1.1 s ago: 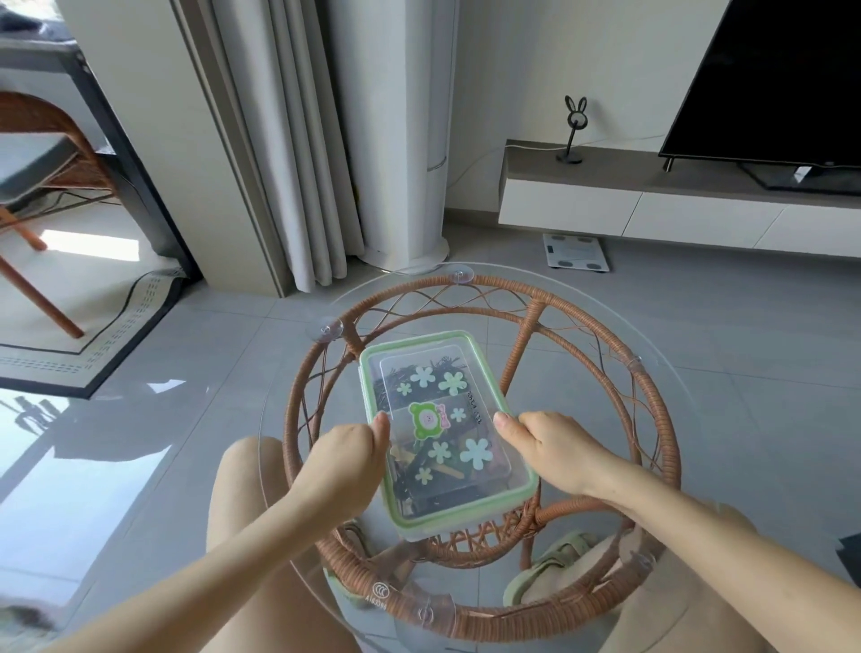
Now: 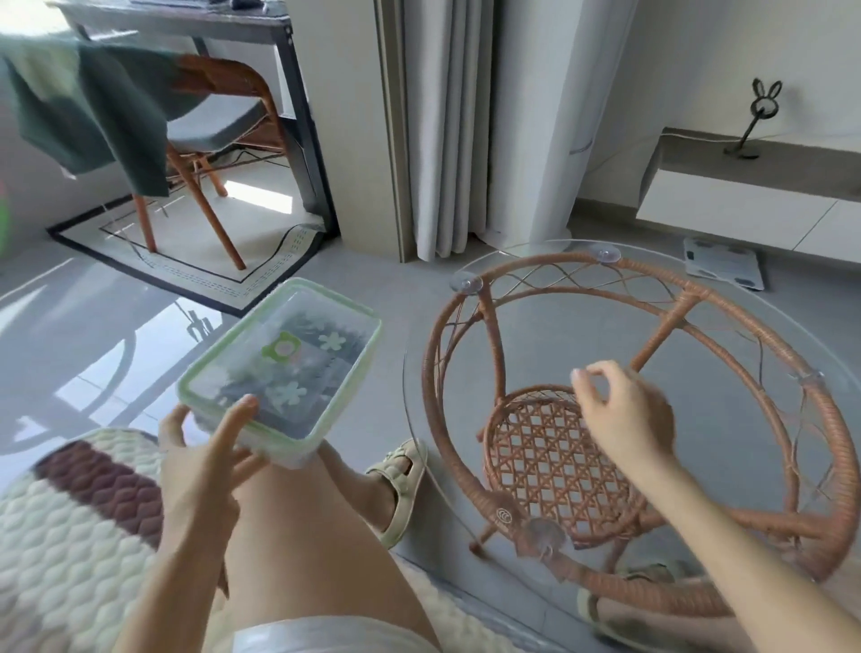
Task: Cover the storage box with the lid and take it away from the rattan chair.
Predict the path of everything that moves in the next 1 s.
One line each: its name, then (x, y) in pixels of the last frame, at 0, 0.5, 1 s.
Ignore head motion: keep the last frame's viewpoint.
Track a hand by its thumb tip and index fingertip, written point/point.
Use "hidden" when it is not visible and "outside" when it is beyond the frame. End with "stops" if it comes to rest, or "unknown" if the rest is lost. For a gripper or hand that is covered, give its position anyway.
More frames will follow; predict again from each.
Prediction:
clear storage box with green-rimmed floral lid: (281, 368) (391, 417) (518, 437)
left hand: (252, 401)/(216, 391) (366, 403)/(326, 395) (483, 426)/(462, 420)
right hand: (579, 367)/(590, 375) (634, 364)/(640, 350) (631, 366)/(640, 349)

